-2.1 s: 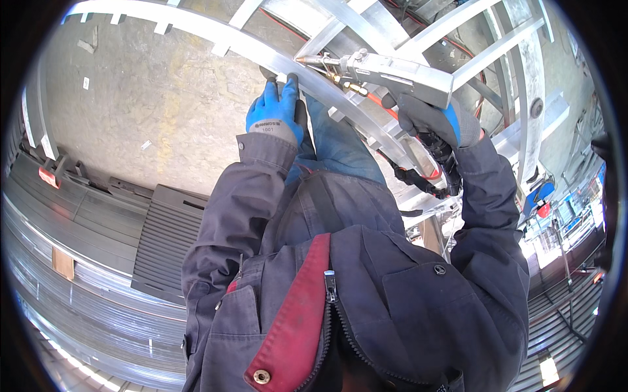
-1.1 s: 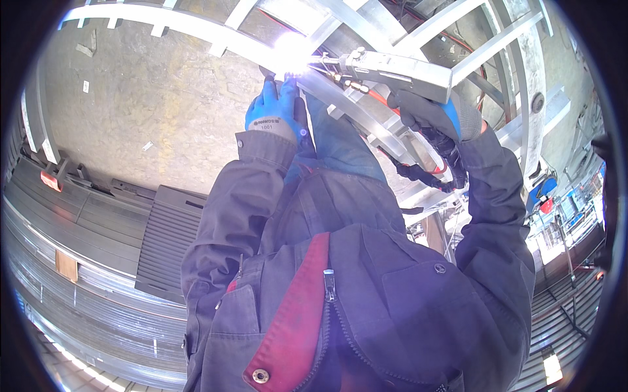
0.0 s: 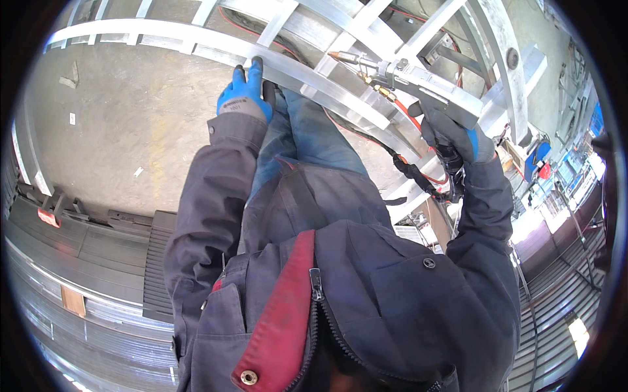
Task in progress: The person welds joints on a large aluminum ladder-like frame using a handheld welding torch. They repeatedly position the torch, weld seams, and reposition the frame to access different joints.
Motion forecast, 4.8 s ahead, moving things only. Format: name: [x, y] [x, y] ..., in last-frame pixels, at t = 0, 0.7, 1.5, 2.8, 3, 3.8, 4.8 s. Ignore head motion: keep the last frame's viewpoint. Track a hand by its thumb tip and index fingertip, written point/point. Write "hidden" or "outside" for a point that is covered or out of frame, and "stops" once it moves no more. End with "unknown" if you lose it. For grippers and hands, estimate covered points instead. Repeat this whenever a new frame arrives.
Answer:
handheld welding torch: [424, 86] [410, 89] [404, 77] [403, 76] [404, 77] [439, 101] [431, 158]
left hand: [269, 85]/[256, 58] [319, 112]/[314, 86] [322, 109]/[308, 85] [324, 109]/[309, 84] [323, 109]/[309, 84] [319, 110]/[305, 84] [327, 156]/[317, 137]
right hand: [430, 113]/[419, 113] [415, 112]/[402, 108] [410, 101]/[399, 98] [409, 98]/[404, 102] [410, 101]/[406, 104] [442, 122]/[431, 122] [432, 184]/[427, 171]

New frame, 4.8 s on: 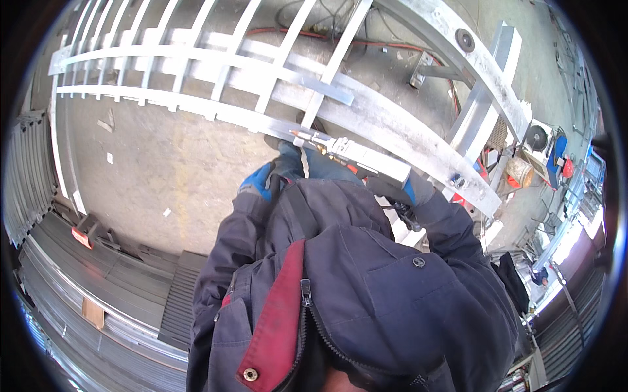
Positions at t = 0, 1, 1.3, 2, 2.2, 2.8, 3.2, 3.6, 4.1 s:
handheld welding torch: [365, 159] [340, 154] [337, 157] [279, 152] [324, 174] [343, 216] [348, 159] [295, 144] [252, 107]
left hand: [277, 177]/[271, 163] [268, 162]/[262, 151] [267, 162]/[260, 151] [224, 136]/[224, 126] [221, 128]/[224, 118] [244, 130]/[247, 118] [225, 138]/[225, 125] [207, 127]/[208, 115] [176, 102]/[181, 89]
right hand: [372, 183]/[366, 173] [346, 193]/[337, 158] [344, 196]/[336, 166] [276, 190]/[285, 158] [307, 203]/[319, 175] [337, 240]/[321, 227] [343, 183]/[322, 170] [289, 171]/[281, 162] [224, 141]/[243, 133]

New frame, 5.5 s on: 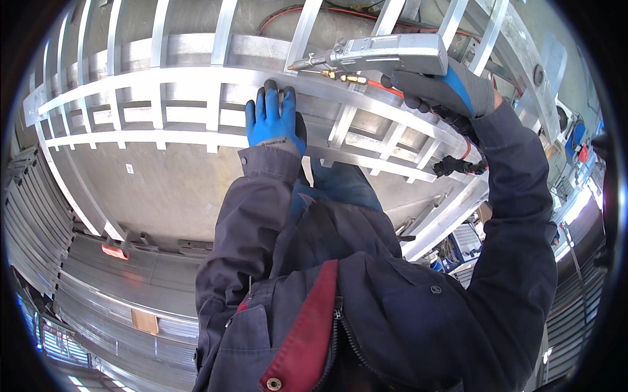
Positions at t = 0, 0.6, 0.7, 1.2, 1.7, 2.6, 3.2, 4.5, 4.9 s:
handheld welding torch: [391, 55] [386, 54] [386, 54] [386, 55] [389, 55] [433, 77] [458, 244] [199, 235] [144, 205]
left hand: [294, 117]/[291, 88] [296, 118]/[291, 91] [296, 118]/[291, 91] [297, 119]/[291, 91] [295, 118]/[291, 91] [294, 119]/[289, 89] [281, 113]/[275, 85] [131, 123]/[123, 102] [129, 103]/[125, 77]
right hand: [398, 81]/[390, 76] [396, 73]/[387, 76] [396, 78]/[387, 77] [391, 80]/[388, 82] [390, 79]/[392, 80] [447, 103]/[434, 100] [448, 275]/[444, 246] [202, 286]/[209, 245] [133, 243]/[157, 212]

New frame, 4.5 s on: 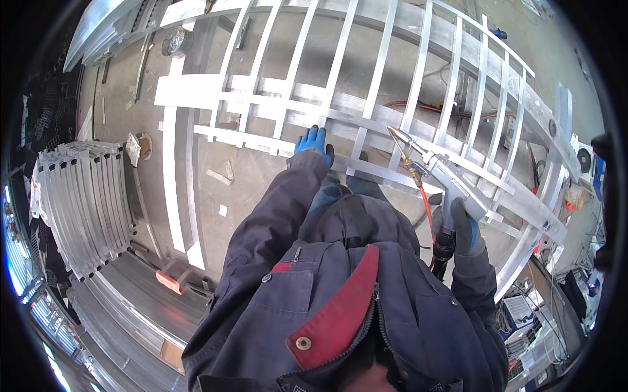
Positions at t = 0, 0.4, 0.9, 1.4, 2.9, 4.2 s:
handheld welding torch: [453, 182] [437, 163] [400, 145] [417, 111] [376, 86] [383, 88]
left hand: [330, 147]/[322, 130] [325, 134]/[323, 114] [323, 137]/[325, 119] [322, 138]/[322, 119] stops
right hand: [458, 201]/[436, 205] [432, 175]/[416, 180] [389, 158]/[382, 166] [413, 116]/[407, 131] [377, 96]/[379, 102] [379, 99]/[387, 103]

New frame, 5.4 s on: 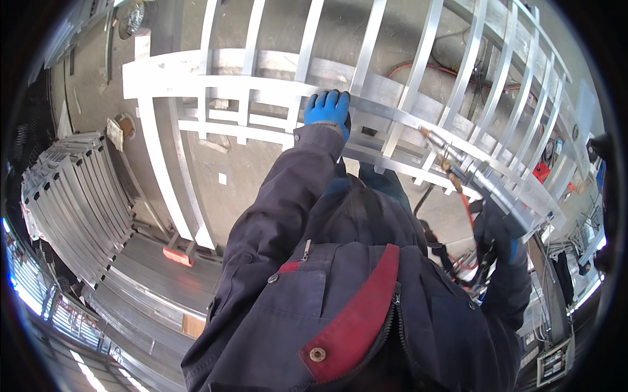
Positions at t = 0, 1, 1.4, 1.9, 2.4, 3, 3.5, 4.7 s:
handheld welding torch: [496, 194] [419, 257] [425, 269] [421, 278] [419, 295] [449, 327] [509, 320] [551, 155]
left hand: [346, 112]/[347, 93] [285, 168]/[285, 153] [323, 176]/[317, 154] [306, 175]/[304, 163] [321, 167]/[321, 155] [403, 205]/[404, 192] [447, 218]/[447, 206] unknown
right hand: [491, 217]/[481, 204] [395, 271]/[399, 256] [405, 279]/[409, 269] [402, 284]/[407, 276] [403, 295]/[411, 287] [445, 327]/[445, 318] [506, 319]/[503, 313] [547, 154]/[544, 153]

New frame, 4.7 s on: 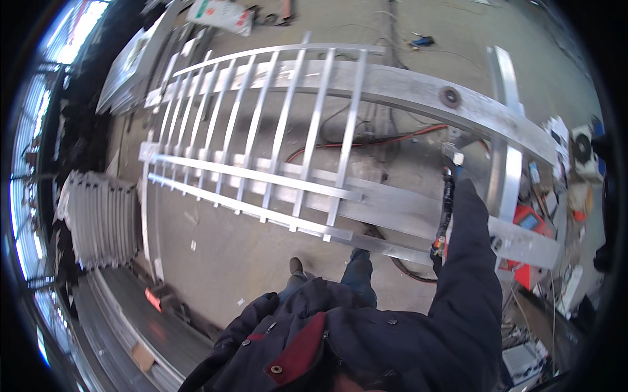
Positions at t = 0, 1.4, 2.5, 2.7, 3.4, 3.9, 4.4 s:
aluminum ladder-like frame: [255, 127] [255, 127] [243, 135] [238, 134] [212, 126] [207, 100] [142, 93]
right hand: [444, 161]/[445, 165] [397, 216]/[406, 214] [348, 208]/[364, 210] [349, 212]/[367, 213] [324, 212]/[355, 208] [441, 229]/[445, 208] [217, 190]/[222, 186]

